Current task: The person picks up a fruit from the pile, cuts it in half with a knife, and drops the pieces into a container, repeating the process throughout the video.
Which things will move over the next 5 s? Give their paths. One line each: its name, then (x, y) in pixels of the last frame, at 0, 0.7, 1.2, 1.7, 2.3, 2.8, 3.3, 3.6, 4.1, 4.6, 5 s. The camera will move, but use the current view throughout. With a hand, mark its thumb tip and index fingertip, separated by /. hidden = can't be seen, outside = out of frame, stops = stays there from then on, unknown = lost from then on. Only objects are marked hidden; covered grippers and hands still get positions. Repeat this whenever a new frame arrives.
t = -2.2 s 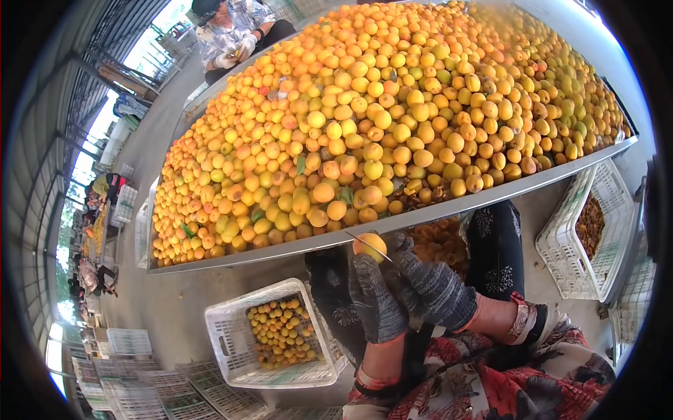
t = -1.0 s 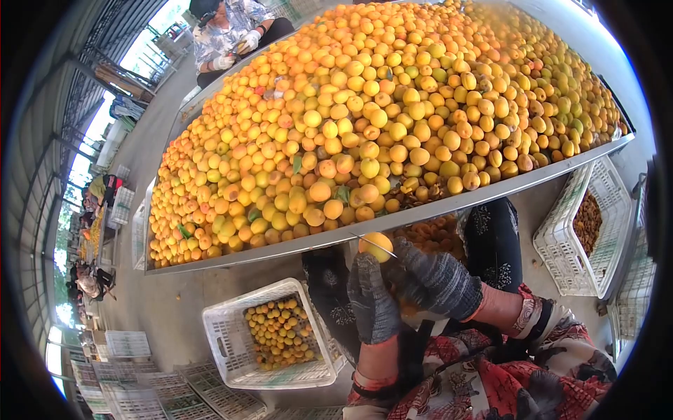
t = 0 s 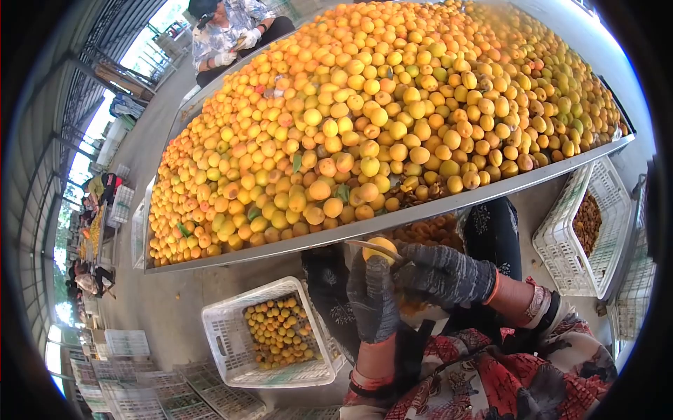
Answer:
red-handled curved knife: (389, 254) (389, 250) (387, 255) (393, 260) (388, 264) (391, 254) (465, 243) (470, 243) (456, 224) hidden hidden
orange apricot: (380, 252) (380, 247) (374, 246) (358, 250) (366, 254) (362, 253) (380, 272) hidden hidden hidden hidden
white crate of apricot halves: (423, 241) (423, 241) (423, 241) (423, 241) (423, 241) (423, 241) (423, 241) (423, 241) (394, 250) (398, 256) (402, 263)
left hand: (373, 259)/(369, 241) (372, 254)/(373, 242) (370, 253)/(365, 237) (345, 251)/(350, 240) (357, 256)/(364, 250) (357, 251)/(361, 235) (385, 275)/(382, 261) (383, 268)/(378, 262) (362, 263)/(365, 259) stops
right hand: (415, 296)/(395, 275) (414, 286)/(393, 270) (405, 292)/(388, 273) (415, 295)/(395, 276) (400, 291)/(386, 267) (414, 282)/(399, 271) (471, 252)/(469, 235) (478, 261)/(474, 243) (460, 234)/(458, 225) (443, 230)/(440, 223) (460, 251)/(457, 245)

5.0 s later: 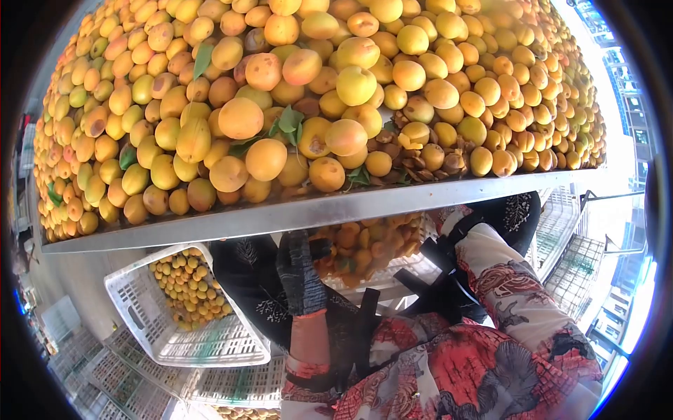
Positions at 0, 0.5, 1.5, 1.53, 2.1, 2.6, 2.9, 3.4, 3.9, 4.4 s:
red-handled curved knife: hidden hidden (465, 212) (467, 214) (487, 239) (533, 250) (538, 251) (530, 212) (573, 114) (555, 102)
white crate of apricot halves: (366, 244) (366, 245) (378, 241) (377, 241) (381, 235) (396, 239) stops
left hand: (299, 234)/(304, 227) (303, 235)/(304, 222) (309, 241)/(314, 230) (308, 240)/(313, 229) (319, 243)/(321, 231) (394, 282)/(385, 255) (404, 278)/(405, 255) (447, 231)/(444, 200) (459, 170)/(445, 143) (439, 165)/(433, 139)
right hand: (419, 213)/(416, 204) (438, 226)/(434, 218) (453, 193)/(448, 197) (453, 196)/(448, 198) (490, 270)/(485, 238) (526, 275)/(534, 255) (535, 275)/(540, 237) (531, 237)/(523, 209) (567, 125)/(563, 110) (558, 125)/(560, 104)

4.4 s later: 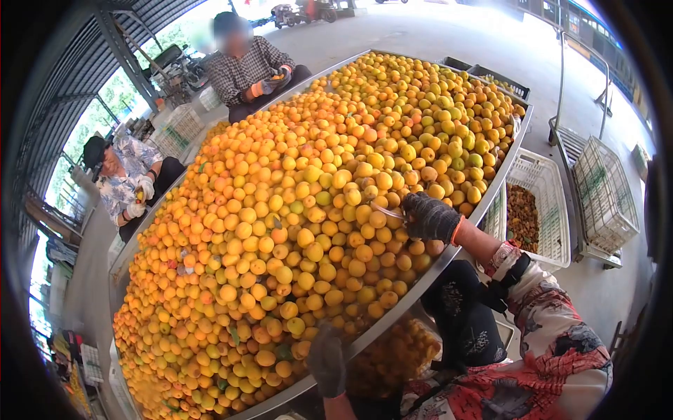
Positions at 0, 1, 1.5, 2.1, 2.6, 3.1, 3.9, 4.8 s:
red-handled curved knife: (397, 215) (293, 319) (269, 328) (265, 328) (268, 325) (242, 363) (250, 356) (251, 351)
handful of apricots: hidden hidden hidden hidden hidden (318, 253) outside hidden
left hand: (331, 342)/(328, 331) (325, 339)/(324, 329) (324, 339)/(314, 335) (309, 343)/(309, 333) (318, 336)/(314, 326) (280, 365)/(283, 359) (280, 364)/(282, 355) (287, 360)/(288, 356)
right hand: (410, 228)/(405, 208) (299, 321)/(300, 299) (369, 203)/(358, 181) (368, 208)/(353, 184) (344, 214)/(338, 206) (331, 257)/(317, 236) outside/(207, 409) (295, 227)/(290, 207)

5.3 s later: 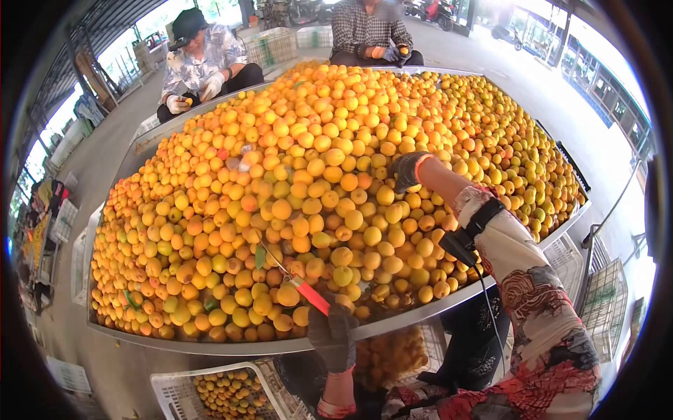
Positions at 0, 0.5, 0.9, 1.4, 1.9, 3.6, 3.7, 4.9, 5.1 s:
red-handled curved knife: (296, 280) (299, 278) (305, 276) (310, 267) stops
yellow apricot: (391, 174) (381, 183) (376, 184) (334, 236) hidden hidden hidden hidden hidden
right hand: (400, 194)/(394, 175) (390, 202)/(386, 187) (388, 203)/(381, 189) (351, 244)/(338, 224) (306, 213)/(301, 198) (406, 183)/(403, 169) (407, 187)/(403, 172) (381, 178)/(384, 163) (367, 171)/(372, 167)

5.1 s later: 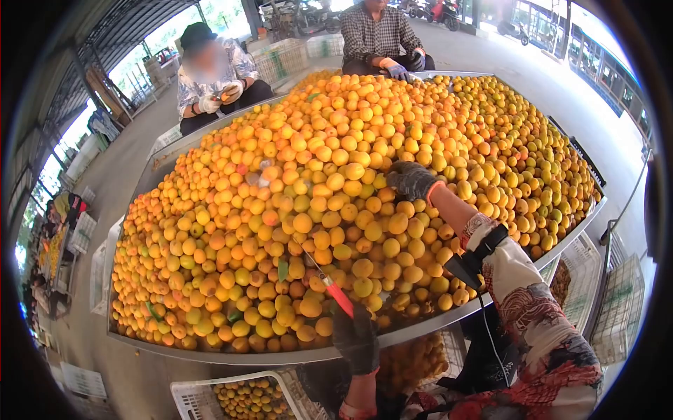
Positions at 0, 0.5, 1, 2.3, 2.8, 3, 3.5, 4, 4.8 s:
handful of apricots: hidden hidden hidden (393, 160) (312, 246) (214, 412) hidden hidden hidden
left hand: (364, 310)/(356, 307) (357, 307)/(356, 306) (360, 309)/(353, 303) (359, 309)/(358, 309) (367, 312)/(355, 303) (353, 321)/(353, 307) (356, 311)/(348, 304) stops
right hand: (384, 182)/(390, 178) (367, 204)/(373, 180) (349, 189)/(346, 166) (397, 172)/(394, 153) (312, 267)/(299, 228) (222, 343)/(197, 303) (322, 213)/(321, 192) (305, 211)/(294, 184) (312, 223)/(289, 198)

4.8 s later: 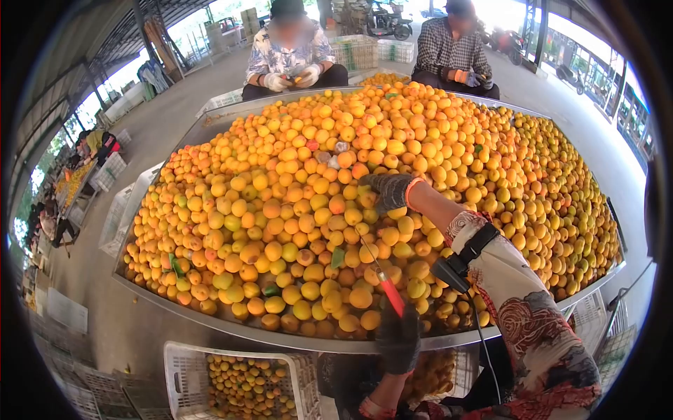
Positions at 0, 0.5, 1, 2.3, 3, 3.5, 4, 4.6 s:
red-handled curved knife: (383, 278) (381, 277) (390, 285) (369, 281) stops
handful of apricots: (368, 195) (396, 189) (344, 258) hidden hidden hidden hidden hidden
yellow-green apricot: hidden hidden hidden (366, 214) (365, 184) hidden hidden hidden
left hand: (410, 309)/(404, 302) (408, 309)/(402, 300) (413, 305)/(403, 303) (399, 309)/(401, 307) stops
right hand: (379, 215)/(360, 185) (393, 200)/(391, 181) (350, 251)/(323, 232) (366, 225)/(363, 207) (370, 197)/(367, 178) (349, 214)/(346, 192) (388, 219)/(388, 209) (373, 207)/(373, 184)

